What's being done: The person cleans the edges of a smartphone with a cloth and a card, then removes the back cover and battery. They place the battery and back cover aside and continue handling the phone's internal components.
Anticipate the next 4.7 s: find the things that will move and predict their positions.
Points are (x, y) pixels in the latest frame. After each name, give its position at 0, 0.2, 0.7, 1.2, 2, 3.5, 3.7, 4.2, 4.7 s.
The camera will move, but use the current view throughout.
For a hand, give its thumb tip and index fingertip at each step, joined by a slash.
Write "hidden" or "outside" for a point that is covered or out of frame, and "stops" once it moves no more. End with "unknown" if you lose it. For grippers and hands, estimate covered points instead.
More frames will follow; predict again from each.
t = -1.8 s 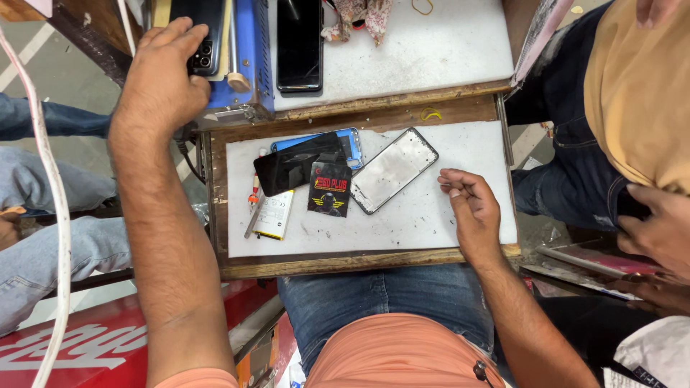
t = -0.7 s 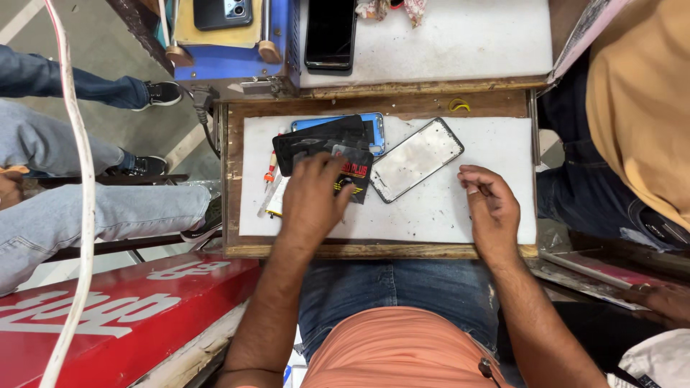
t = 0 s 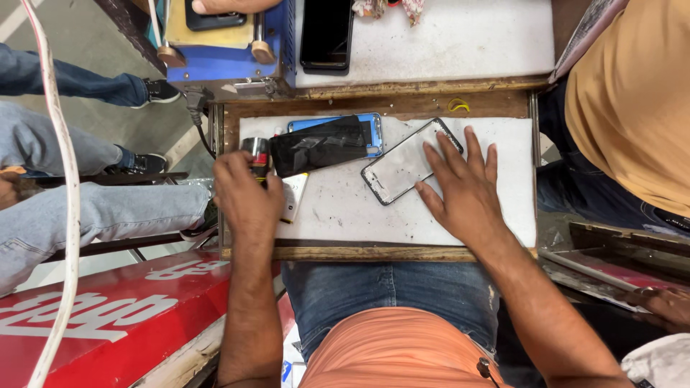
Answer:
silver phone midframe with black rim: (412, 162) (412, 162) (418, 160) (471, 186) (486, 195) (433, 180) (453, 171) (468, 172) (432, 178)
black display panel with copper back: (318, 145) (318, 145) (318, 145) (318, 145) (318, 145) (318, 145) (326, 144) (314, 131) (347, 156)
left hand: (274, 179)/(249, 159) (270, 180)/(244, 160) (408, 195)/(406, 165) (454, 227)/(446, 186) (433, 204)/(424, 173) (343, 178)/(337, 137) (323, 176)/(324, 132) (320, 169)/(323, 130) (316, 160)/(368, 146)
right hand: (419, 188)/(426, 150) (397, 218)/(397, 188) (490, 188)/(476, 185) (516, 175)/(496, 135) (574, 175)/(519, 145) (457, 159)/(463, 136) (482, 138)/(483, 118) (541, 135)/(493, 106) (480, 144)/(472, 121)

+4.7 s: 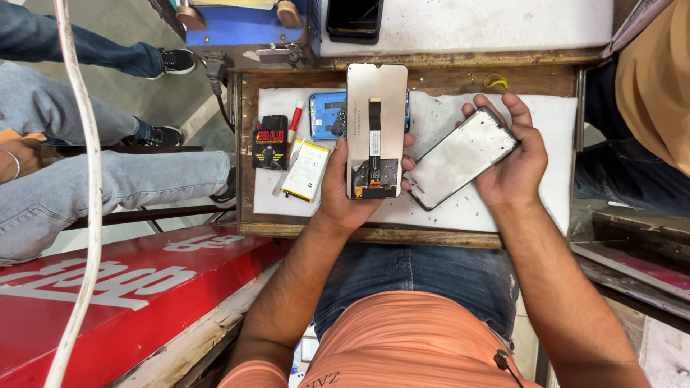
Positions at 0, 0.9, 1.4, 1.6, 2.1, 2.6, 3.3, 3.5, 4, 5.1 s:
black display panel with copper back: (375, 130) (448, 181) (445, 190) (448, 195) (450, 197) (449, 196) (447, 197) (445, 199) (447, 198) (453, 199)
left hand: (338, 136)/(393, 122) (424, 149)/(422, 147) (423, 152)/(427, 150) (420, 155)/(428, 159) (417, 160)/(431, 160) (416, 161)/(430, 159) (415, 159)/(425, 160) (410, 160)/(419, 161) (414, 157)/(419, 159) (419, 156)/(422, 160)
right hand: (514, 123)/(508, 99) (466, 162)/(449, 153) (456, 174)/(448, 166) (455, 179)/(450, 173) (458, 181)/(454, 177) (460, 178)/(454, 176) (457, 178)/(452, 172) (454, 178)/(447, 171) (455, 178)/(447, 173) (460, 177)/(451, 175)

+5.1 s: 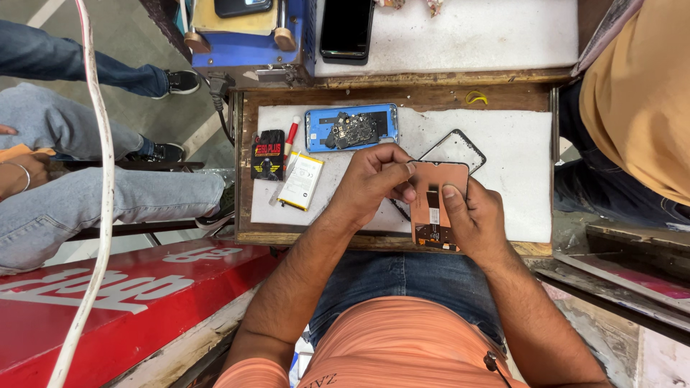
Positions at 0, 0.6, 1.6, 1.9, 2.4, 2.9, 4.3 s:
black display panel with copper back: (439, 206) (438, 206) (439, 205) (441, 204) (442, 203) (456, 205) (444, 199)
left hand: (408, 167)/(411, 171) (407, 166)/(411, 171) (409, 165)/(409, 173) (411, 163)/(413, 170) (414, 162)/(411, 164) (390, 167)/(383, 158) (408, 211)/(443, 181)
right hand: (447, 188)/(440, 186) (447, 187)/(439, 183) (448, 187)/(440, 181) (452, 184)/(442, 179) (453, 185)/(444, 183) (474, 183)/(456, 182) (469, 178)/(441, 174)

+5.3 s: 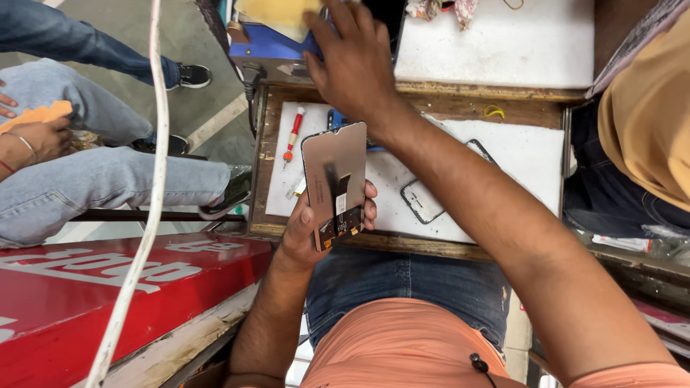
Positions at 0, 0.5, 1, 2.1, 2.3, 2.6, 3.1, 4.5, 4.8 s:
silver phone midframe with black rim: (447, 183) (447, 183) (447, 183) (461, 180) (464, 177) (489, 165) (502, 163) stops
black display panel with copper back: (335, 185) (331, 182) (341, 184) (416, 191) (404, 190) (403, 181) (416, 189) (416, 181) (417, 180)
left hand: (303, 212)/(357, 172) (299, 209)/(353, 170) (312, 203)/(357, 166) (402, 207)/(417, 180) (410, 210)/(406, 173) (410, 217)/(392, 169) (419, 224)/(402, 176) (414, 220)/(394, 156) (415, 218)/(396, 153)

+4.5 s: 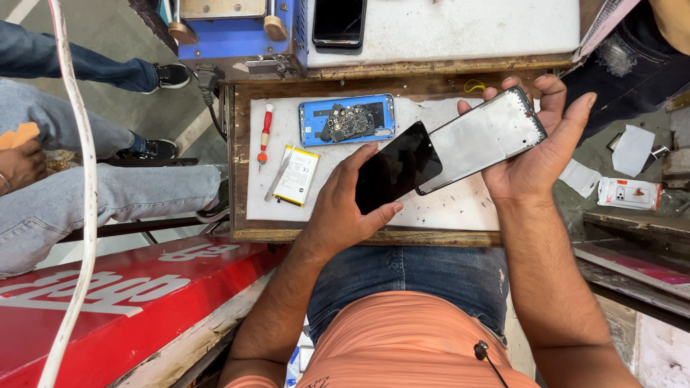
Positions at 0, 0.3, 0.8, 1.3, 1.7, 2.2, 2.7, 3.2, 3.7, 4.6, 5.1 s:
silver phone midframe with black rim: (478, 141) (480, 141) (467, 145) (458, 142) (435, 171) (442, 159) (446, 156) (449, 156) (460, 157) (447, 137) (446, 137)
black display panel with copper back: (397, 169) (398, 168) (431, 159) (440, 151) (434, 156) (424, 145) (426, 146) (440, 150) (457, 154) (448, 137) (451, 137)
left hand: (399, 209)/(371, 145) (400, 208)/(372, 142) (428, 198)/(405, 133) (443, 188)/(418, 130) (424, 173)/(412, 133) (431, 165)/(409, 126) (437, 168)/(412, 126) (453, 182)/(429, 140) (422, 187)/(417, 158) (411, 174)/(405, 162) (411, 171)/(403, 166)
right hand: (597, 100)/(539, 86) (603, 98)/(544, 82) (567, 102)/(512, 97) (512, 108)/(471, 95) (467, 113)/(456, 102) (485, 107)/(468, 107) (488, 111)/(471, 103) (483, 119)/(472, 102) (527, 110)/(486, 103) (487, 107)/(473, 105) (495, 113)/(478, 112)

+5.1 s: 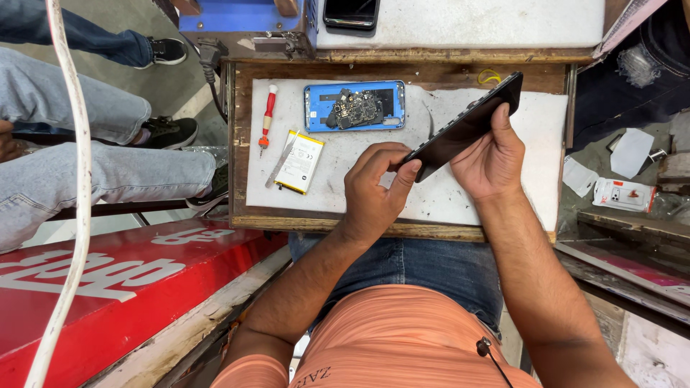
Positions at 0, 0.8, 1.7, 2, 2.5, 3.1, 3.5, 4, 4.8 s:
silver phone midframe with black rim: (458, 128) (453, 125) (463, 147) (466, 144) (456, 147) (440, 132) (451, 126) (457, 128) (458, 127)
black display panel with copper back: (460, 129) (454, 127) (463, 147) (466, 144) (456, 147) (440, 132) (451, 126) (457, 128) (458, 127)
black phone circuit board: (351, 109) (351, 109) (351, 109) (351, 109) (351, 109) (354, 108) (330, 104) (340, 105) (313, 113)
left hand: (418, 162)/(410, 157) (416, 164)/(410, 146) (433, 197)/(432, 166) (431, 193)/(432, 167) (430, 195)/(429, 167) (351, 125)/(334, 96) (315, 110)/(309, 102) (348, 112)/(337, 96) (427, 184)/(429, 172)
right hand: (506, 106)/(489, 105) (491, 106)/(472, 102) (494, 111)/(473, 76) (502, 107)/(489, 72) (482, 112)/(459, 82) (457, 121)/(447, 90) (474, 114)/(446, 84) (489, 105)/(450, 83) (489, 106)/(451, 84)

